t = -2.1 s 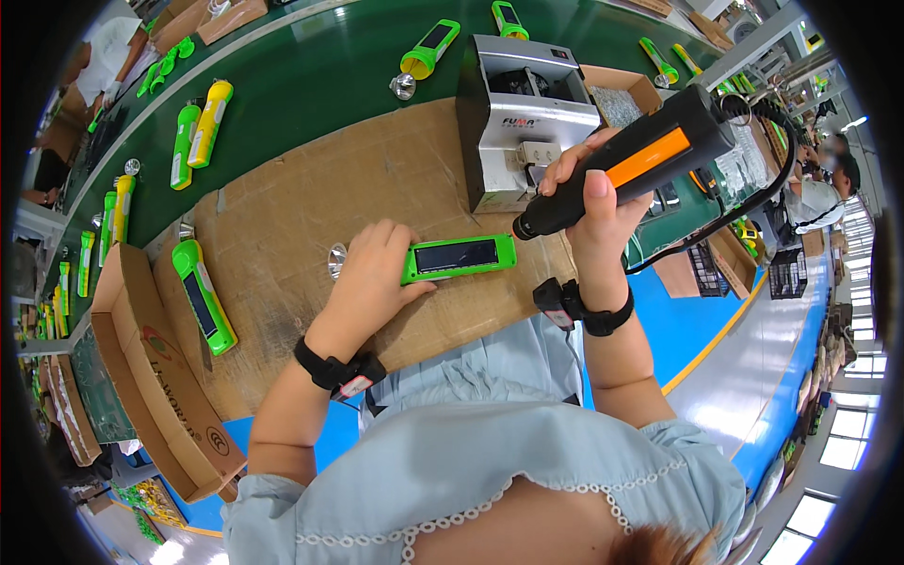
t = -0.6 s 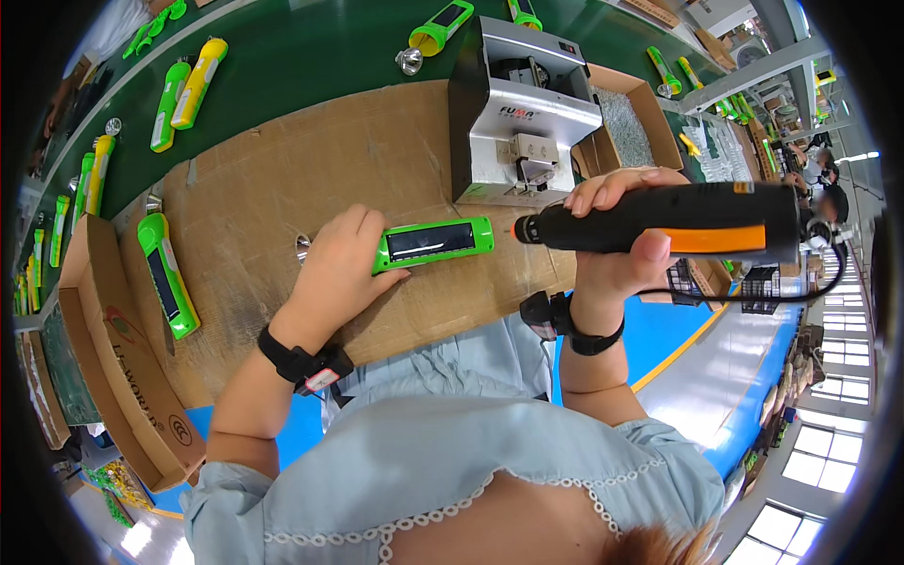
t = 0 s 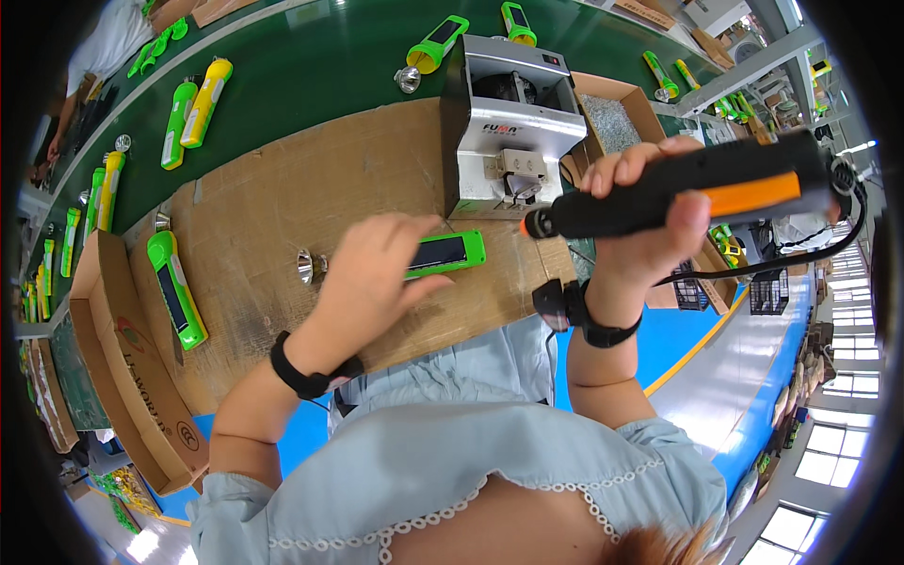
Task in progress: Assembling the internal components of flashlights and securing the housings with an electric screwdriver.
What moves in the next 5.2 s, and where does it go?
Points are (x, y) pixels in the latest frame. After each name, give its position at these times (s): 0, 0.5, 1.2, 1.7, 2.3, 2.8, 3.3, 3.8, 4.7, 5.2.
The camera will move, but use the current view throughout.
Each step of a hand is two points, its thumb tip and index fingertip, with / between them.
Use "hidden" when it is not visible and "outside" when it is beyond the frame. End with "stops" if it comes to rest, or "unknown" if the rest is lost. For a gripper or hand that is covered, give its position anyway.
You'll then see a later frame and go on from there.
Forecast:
black and orange electric screwdriver: (681, 191) (718, 195) (657, 229) (620, 224) (612, 220) (599, 215) (672, 162) (591, 209) (494, 153) (466, 129)
green solar flashlight: (421, 256) (436, 255) (415, 257) (411, 262) (412, 260) (413, 255) (408, 260) (402, 266) (388, 266) (385, 265)
left hand: (440, 278)/(434, 221) (496, 135)/(496, 127) (379, 286)/(371, 237) (376, 292)/(370, 250) (378, 291)/(371, 251) (381, 284)/(373, 244) (383, 283)/(375, 250) (398, 282)/(396, 242) (402, 281)/(395, 236) (404, 278)/(392, 238)
right hand: (699, 204)/(670, 143) (725, 203)/(704, 141) (642, 262)/(626, 184) (587, 253)/(591, 188) (556, 248)/(579, 185) (517, 249)/(544, 193) (650, 144)/(655, 121) (596, 240)/(571, 153) (414, 188)/(445, 135) (369, 194)/(394, 148)

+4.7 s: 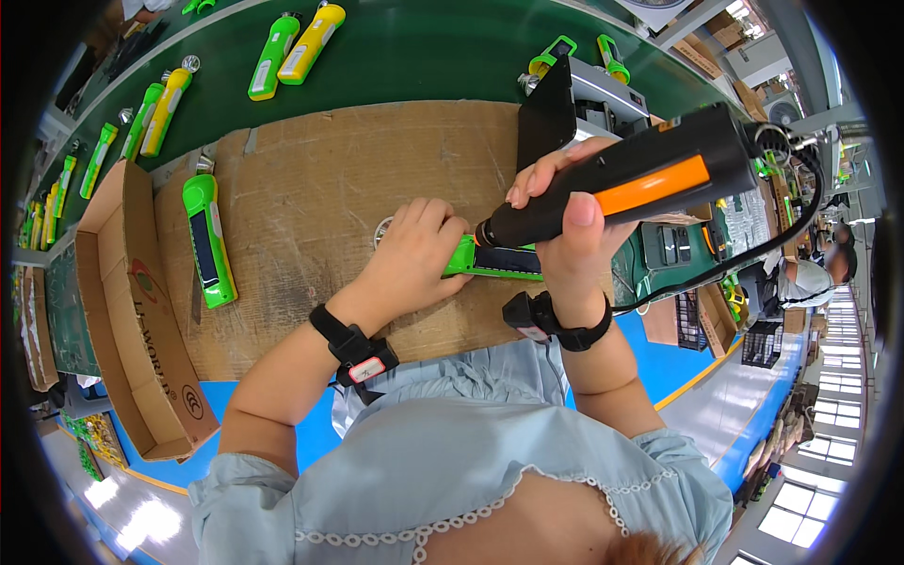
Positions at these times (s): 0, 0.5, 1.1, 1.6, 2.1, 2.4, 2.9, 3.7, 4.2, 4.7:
black and orange electric screwdriver: (621, 179) (587, 149) (742, 236) (720, 184) (660, 295) (635, 273) (614, 263) (737, 293) (708, 261) (741, 200)
green solar flashlight: (480, 257) (478, 255) (510, 261) (516, 265) (487, 262) (474, 265) (472, 265) (445, 165) (477, 69) (477, 69)
green solar flashlight: (273, 56) (273, 56) (273, 56) (273, 56) (273, 56) (273, 56) (273, 56) (273, 56) (316, 33) (283, 119)
yellow solar flashlight: (311, 42) (311, 42) (311, 42) (311, 42) (311, 42) (311, 42) (311, 42) (311, 42) (288, 36) (313, 148)
left hand: (462, 274)/(466, 229) (464, 271)/(461, 230) (457, 272)/(460, 234) (456, 277)/(465, 239) (463, 277)/(470, 237) (466, 281)/(473, 242) (465, 286)/(470, 244) (418, 208)/(384, 182) (317, 54)/(282, 50) (268, 142)/(306, 139)
right hand: (551, 191)/(573, 150) (489, 185)/(514, 147) (722, 207)/(726, 200) (692, 164)/(695, 157) (663, 338)/(633, 233) (613, 312)/(610, 220) (524, 295)/(558, 229) (706, 316)/(709, 256) (678, 271)/(687, 232) (718, 186)/(718, 161)

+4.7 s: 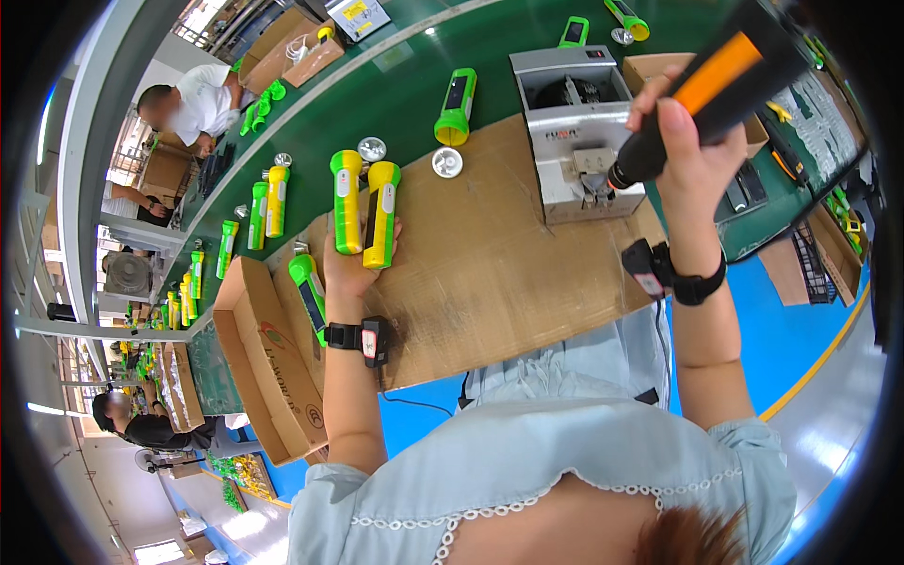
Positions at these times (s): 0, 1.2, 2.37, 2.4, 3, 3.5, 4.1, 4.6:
black and orange electric screwdriver: (706, 96) (679, 147) (624, 216) (623, 214) (665, 106) (630, 185) (594, 170) (678, 162)
green solar flashlight: (346, 202) (494, 277) (491, 276) stops
left hand: (342, 221)/(372, 210) (491, 304)/(507, 258) (550, 290)/(530, 249) (550, 289)/(531, 249) (539, 292)/(530, 259) stops
right hand: (655, 99)/(662, 71) (647, 158)/(631, 118) (577, 251)/(597, 195) (575, 254)/(594, 196) (626, 95)/(638, 81) (602, 206)/(609, 159) (543, 208)/(558, 163) (664, 183)/(658, 119)

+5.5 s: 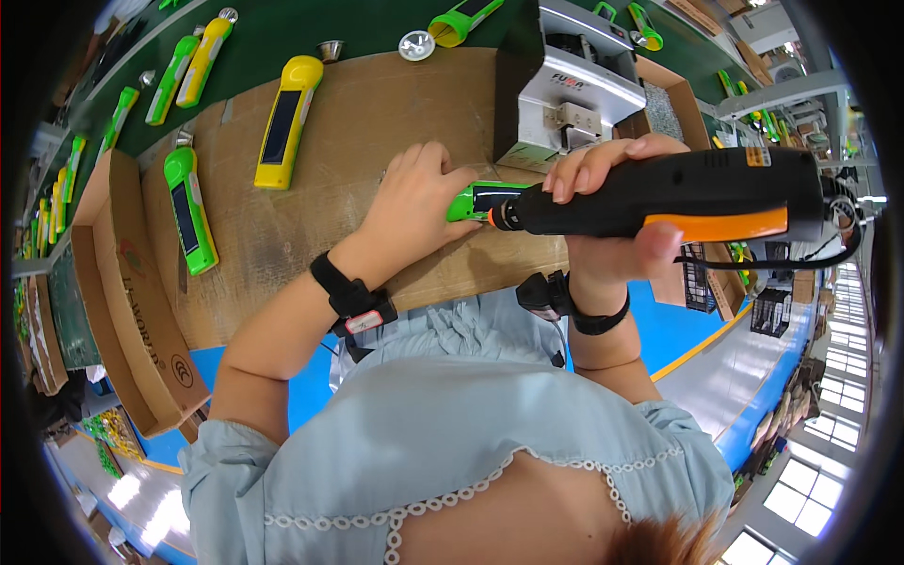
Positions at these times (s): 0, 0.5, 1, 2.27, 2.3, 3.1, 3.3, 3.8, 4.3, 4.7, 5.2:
black and orange electric screwdriver: (664, 195) (631, 190) (655, 188) (703, 145) (702, 148) (642, 107) (639, 103) (592, 81) (657, 144) (640, 165) (625, 162)
green solar flashlight: (473, 201) (471, 202) (471, 201) (492, 203) (491, 204) (481, 200) (479, 199) (479, 197) (478, 200) (471, 200) (469, 198)
left hand: (472, 221)/(474, 181) (476, 222)/(475, 184) (472, 213)/(470, 203) (468, 221)/(468, 212) (467, 221)/(467, 213) (460, 224)/(461, 177) (460, 226)/(460, 179) stops
right hand: (670, 231)/(635, 134) (605, 224)/(601, 132) (688, 248)/(638, 131) (700, 143)/(675, 102) (692, 147)/(671, 104) (606, 128)/(578, 74) (592, 123)/(580, 74) (524, 99)/(529, 82) (610, 165)/(592, 101) (592, 190)/(588, 130) (541, 191)/(562, 132)

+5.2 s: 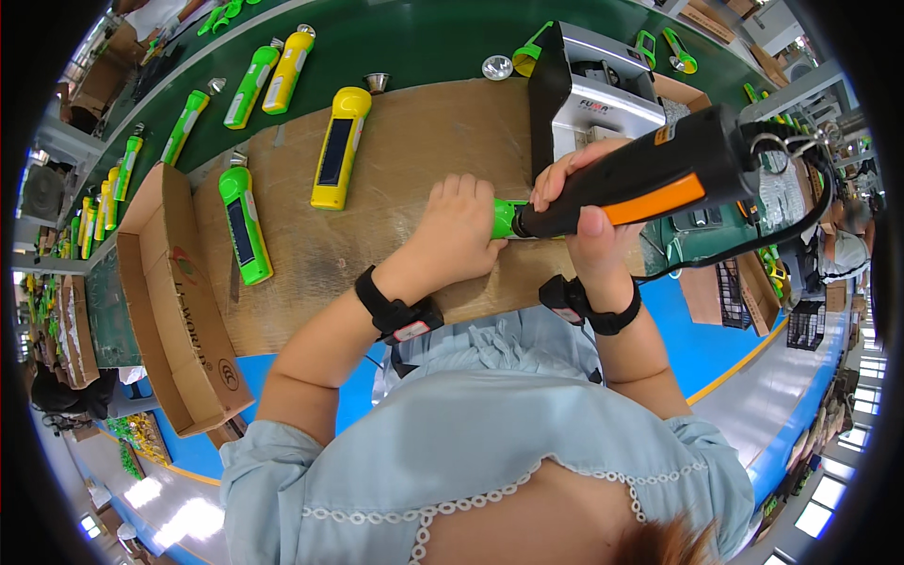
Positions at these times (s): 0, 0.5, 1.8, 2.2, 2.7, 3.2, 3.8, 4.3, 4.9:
black and orange electric screwdriver: (638, 177) (619, 172) (662, 193) (670, 209) (683, 222) (688, 212) (683, 200) (683, 201) (723, 235)
green solar flashlight: (506, 219) (509, 226) (517, 27) stops
yellow solar flashlight: (340, 148) (340, 148) (340, 148) (340, 148) (333, 156) (162, 281) (227, 267) (245, 263) (245, 263)
green solar flashlight: (244, 226) (244, 226) (244, 226) (244, 226) (284, 145) (138, 313) (201, 272) (226, 280) (226, 280)
shallow open cardboard box: (178, 304) (178, 304) (176, 322) (172, 306) (192, 281) stops
green solar flashlight: (251, 86) (251, 86) (251, 86) (251, 86) (251, 86) (251, 86) (251, 86) (251, 86) (273, 64)
yellow solar flashlight: (288, 71) (288, 71) (288, 71) (288, 71) (288, 71) (288, 71) (288, 71) (288, 71) (308, 57)
left hand: (497, 238)/(491, 200) (493, 242)/(489, 207) (256, 394)/(241, 393) (240, 216)/(216, 207) (317, 158)/(300, 152) (199, 308)/(158, 303) (233, 270)/(210, 258) (250, 248)/(213, 207) (313, 81)/(273, 76)
right hand: (567, 207)/(583, 155) (540, 208)/(564, 164) (635, 229)/(634, 169) (637, 246)/(644, 180) (639, 252)/(649, 195) (642, 246)/(658, 183) (633, 234)/(647, 172) (639, 230)/(654, 172) (693, 251)/(698, 205)

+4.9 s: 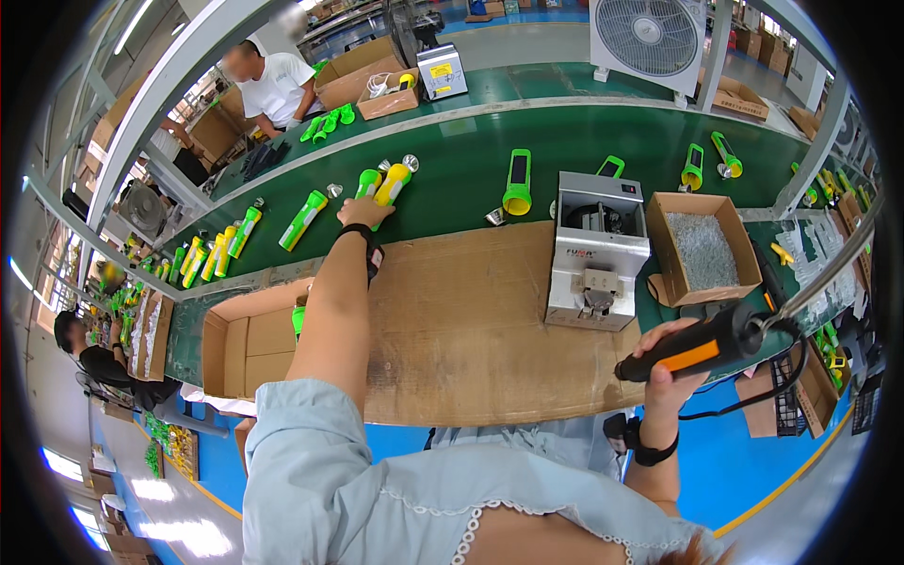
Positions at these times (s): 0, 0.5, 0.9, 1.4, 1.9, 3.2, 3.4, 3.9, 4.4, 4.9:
black and orange electric screwdriver: (692, 347) (695, 271) (669, 244) (684, 243) (663, 287) (623, 343) (624, 330) (695, 295) (666, 227) (649, 290)
green solar flashlight: (362, 192) (428, 281) (413, 306) (384, 305) (492, 333) (493, 366) (489, 365) (499, 369) stops
yellow solar flashlight: (388, 191) (462, 296) (447, 314) (401, 317) stops
left hand: (394, 210)/(363, 199) (412, 279)/(441, 294) (392, 300)/(424, 319) (383, 311)/(382, 311) (509, 343)/(512, 301) (525, 383)/(508, 351) (525, 382)/(509, 349) (543, 383)/(538, 350) (549, 377)/(551, 348) (552, 383)/(551, 354)
right hand: (649, 366)/(674, 322) (656, 289)/(667, 240) (643, 249)/(647, 219) (642, 253)/(653, 222) (627, 307)/(633, 268) (576, 367)/(596, 319) (571, 355)/(592, 318) (669, 311)/(679, 258) (630, 224)/(640, 216) (603, 303)/(610, 273)

